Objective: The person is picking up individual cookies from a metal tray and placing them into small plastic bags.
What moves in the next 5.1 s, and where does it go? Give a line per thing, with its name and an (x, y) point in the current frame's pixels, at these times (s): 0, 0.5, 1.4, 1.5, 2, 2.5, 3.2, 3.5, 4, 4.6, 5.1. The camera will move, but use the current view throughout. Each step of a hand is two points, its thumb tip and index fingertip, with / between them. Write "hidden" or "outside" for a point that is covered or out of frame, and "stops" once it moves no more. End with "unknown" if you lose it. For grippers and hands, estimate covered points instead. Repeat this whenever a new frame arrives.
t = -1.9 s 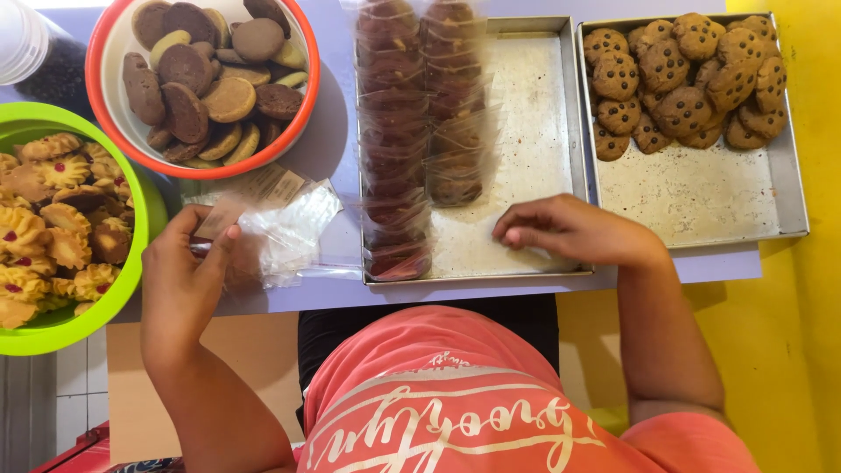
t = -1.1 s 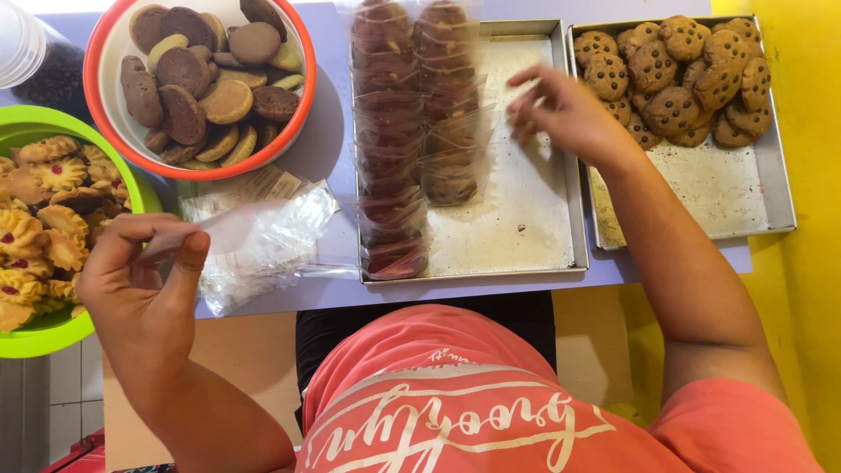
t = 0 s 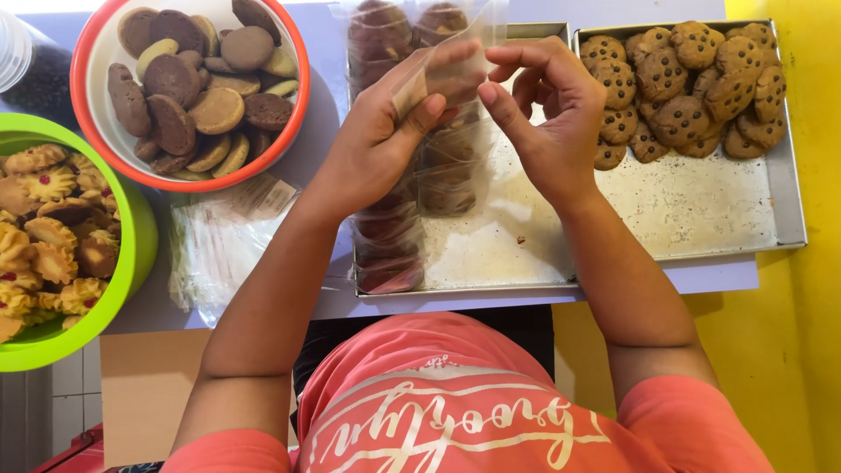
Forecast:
small clear plastic bag with label: (447, 66) (447, 79) (441, 94) (449, 96) (456, 92) (493, 103) (502, 113) (501, 115) (495, 88) (484, 111) (486, 118)
left hand: (445, 97)/(474, 48) (451, 120)/(479, 77) (424, 97)/(465, 69) (431, 98)/(470, 72) (425, 90)/(443, 68) (452, 117)/(458, 69) (451, 126)/(477, 74) (458, 139)/(477, 77) (428, 107)/(451, 42) (448, 130)/(462, 64) (460, 156)/(467, 67)
right hand: (481, 82)/(491, 59) (469, 94)/(482, 96) (482, 104)/(533, 49) (468, 109)/(527, 62) (521, 94)/(501, 101) (466, 113)/(471, 87) (463, 120)/(472, 98) (463, 125)/(473, 115) (492, 100)/(510, 111) (480, 109)/(474, 114) (467, 125)/(482, 106)

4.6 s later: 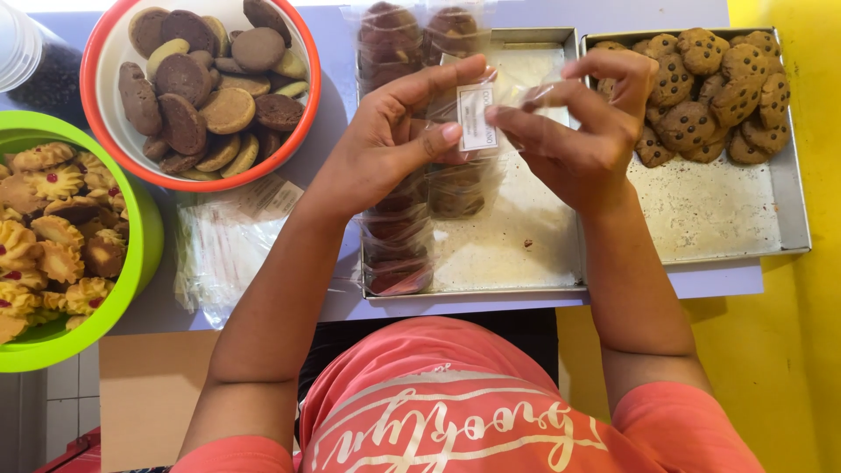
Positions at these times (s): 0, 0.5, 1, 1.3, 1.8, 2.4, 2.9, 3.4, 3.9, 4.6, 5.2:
small clear plastic bag with label: (499, 112) (501, 119) (505, 108) (503, 110) (491, 129) (487, 80) (480, 91) (461, 90) (427, 61) stops
chocolate chip cookie: (625, 86) (625, 86) (625, 86) (625, 86) (625, 86) (625, 86) (625, 86) (625, 86) (625, 86) (620, 66) outside
left hand: (464, 130)/(478, 64) (475, 156)/(483, 67) (473, 152)/(475, 57) (475, 156)/(479, 61) (469, 133)/(489, 80) (446, 85)/(433, 101) (487, 134)/(499, 85) (463, 109)/(477, 83) (426, 69)/(439, 51) stops
right hand: (496, 109)/(489, 114) (482, 125)/(497, 107) (485, 132)/(484, 120) (482, 133)/(475, 128) (483, 120)/(489, 118) (495, 107)/(488, 90) (487, 112)/(479, 105) (499, 113)/(492, 101) (631, 101)/(641, 46) (617, 105)/(617, 43) outside

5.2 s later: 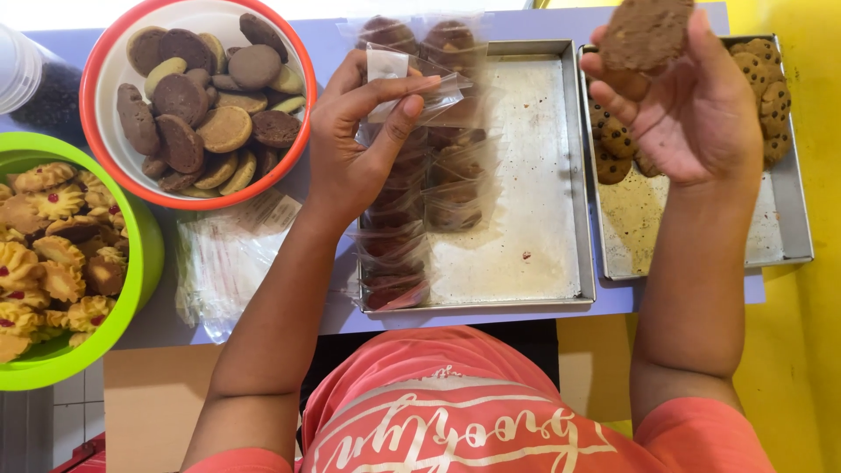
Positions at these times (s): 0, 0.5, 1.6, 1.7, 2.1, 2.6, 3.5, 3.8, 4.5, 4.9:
small clear plastic bag with label: (418, 87) (417, 92) (422, 91) (423, 90) (431, 93) (444, 94) (459, 118) (458, 119) (451, 127) (474, 127)
chocolate chip cookie: (645, 34) (550, 65) (539, 86) (532, 94) (517, 93) (507, 106) (468, 132) (458, 130) (450, 135) (463, 139)
left hand: (418, 98)/(432, 81) (420, 103)/(433, 80) (423, 107)/(440, 71) (423, 107)/(436, 66) (431, 110)/(449, 76) (448, 127)/(447, 72) (424, 115)/(389, 28) (432, 128)/(415, 40) (453, 139)/(450, 123) (466, 150)/(483, 150)
right hand: (694, 17)/(633, 9) (548, 75)/(543, 50) (544, 91)/(573, 61) (536, 97)/(576, 63) (522, 94)/(563, 73) (510, 105)/(547, 79) (492, 129)/(518, 96) (485, 132)/(515, 102) (535, 129)/(566, 103) (492, 142)/(526, 76)

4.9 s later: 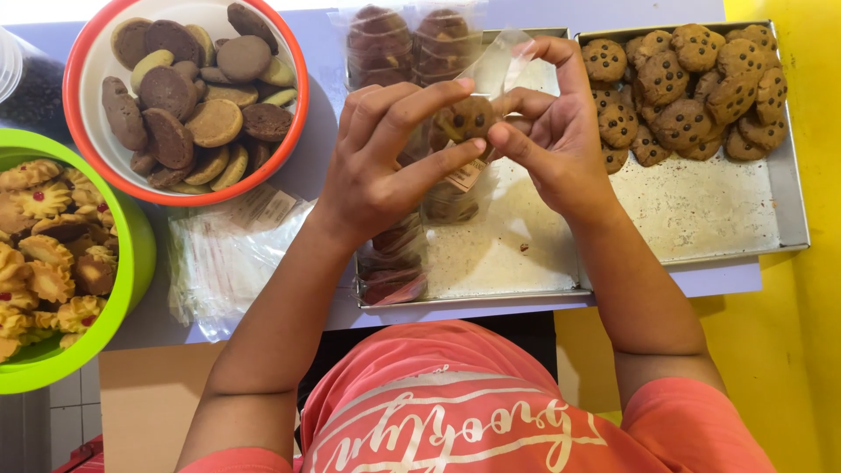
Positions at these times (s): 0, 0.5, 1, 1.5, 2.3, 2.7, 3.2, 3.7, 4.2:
small clear plastic bag with label: (473, 116) (483, 122) (485, 138) (462, 160) (468, 129) (473, 133) (478, 135) (481, 145) (490, 178)
chocolate chip cookie: (464, 125) (474, 130) (477, 146) (455, 170) (466, 137) (472, 137) (475, 139) (478, 149) (488, 179)
left hand: (465, 139)/(482, 139) (451, 148)/(488, 151) (443, 155)/(430, 80) (461, 144)/(436, 147) (450, 126)/(428, 138) (452, 133)/(436, 132) (445, 133)/(432, 100) (460, 141)/(464, 123) (454, 188)/(456, 160)
right hand: (491, 131)/(525, 63) (511, 144)/(523, 47) (501, 150)/(533, 62) (477, 169)/(508, 100) (504, 118)/(510, 112) (513, 119)/(524, 109) (521, 115)/(531, 110) (522, 127)/(531, 115) (525, 176)/(537, 159)

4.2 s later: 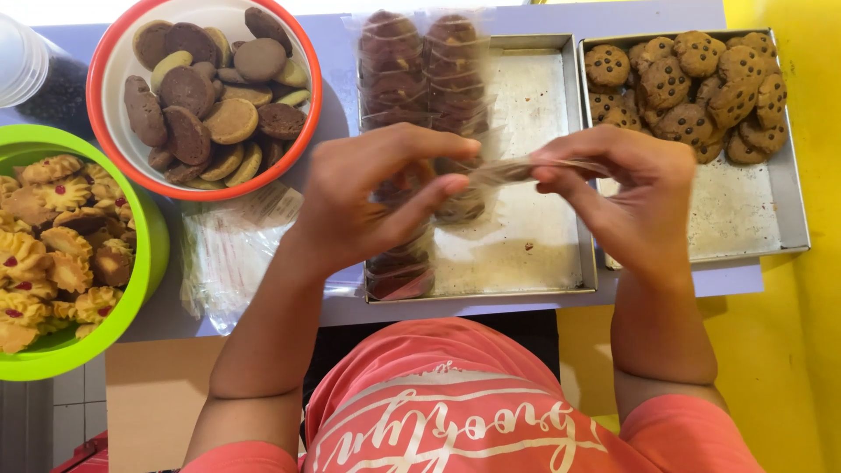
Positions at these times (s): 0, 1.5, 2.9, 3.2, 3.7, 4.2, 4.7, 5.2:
small clear plastic bag with label: (499, 172) (465, 214) stops
chocolate chip cookie: (497, 173) (465, 216) stops
small clear plastic bag with label: hidden hidden hidden hidden (245, 253) (248, 258) (216, 237) (397, 228)
small clear plastic bag with label: hidden hidden hidden hidden hidden hidden (223, 252) (375, 241)
left hand: (464, 182)/(467, 155) (299, 235)/(242, 202) (245, 238)/(222, 216) (263, 239)/(212, 219) (232, 238)/(191, 213) (211, 250)/(194, 231) (165, 225)/(150, 223) (375, 231)/(372, 199)
right hand: (531, 173)/(543, 157) (476, 236)/(514, 191) (585, 129)/(641, 58) (563, 55)/(618, 9) (546, 66)/(591, 15) (546, 71)/(589, 21) (544, 73)/(582, 25) (419, 233)/(411, 184)

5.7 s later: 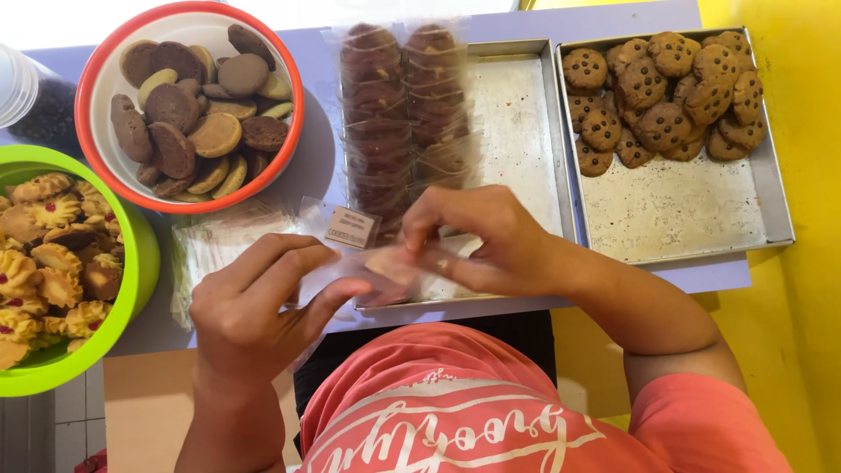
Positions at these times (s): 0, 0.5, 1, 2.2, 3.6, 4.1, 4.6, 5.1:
small clear plastic bag with label: (374, 273) (469, 115) (498, 83) (434, 127) (443, 167) (462, 141) (469, 127) (488, 106)
small clear plastic bag with label: (328, 250) (280, 272) (270, 225) (241, 250) stops
left hand: (369, 283)/(331, 260) (287, 245)/(274, 257) (262, 220)/(263, 214) (449, 110)/(438, 102) (455, 130)/(437, 139) (453, 132)/(432, 67) (460, 133)/(419, 71) (442, 129)/(452, 87)
right hand: (409, 253)/(413, 245) (513, 101)/(510, 93) (522, 71)/(525, 71) (467, 127)/(520, 81) (458, 157)/(451, 157) (530, 141)/(481, 141) (471, 160)/(475, 140) (481, 110)/(487, 101)

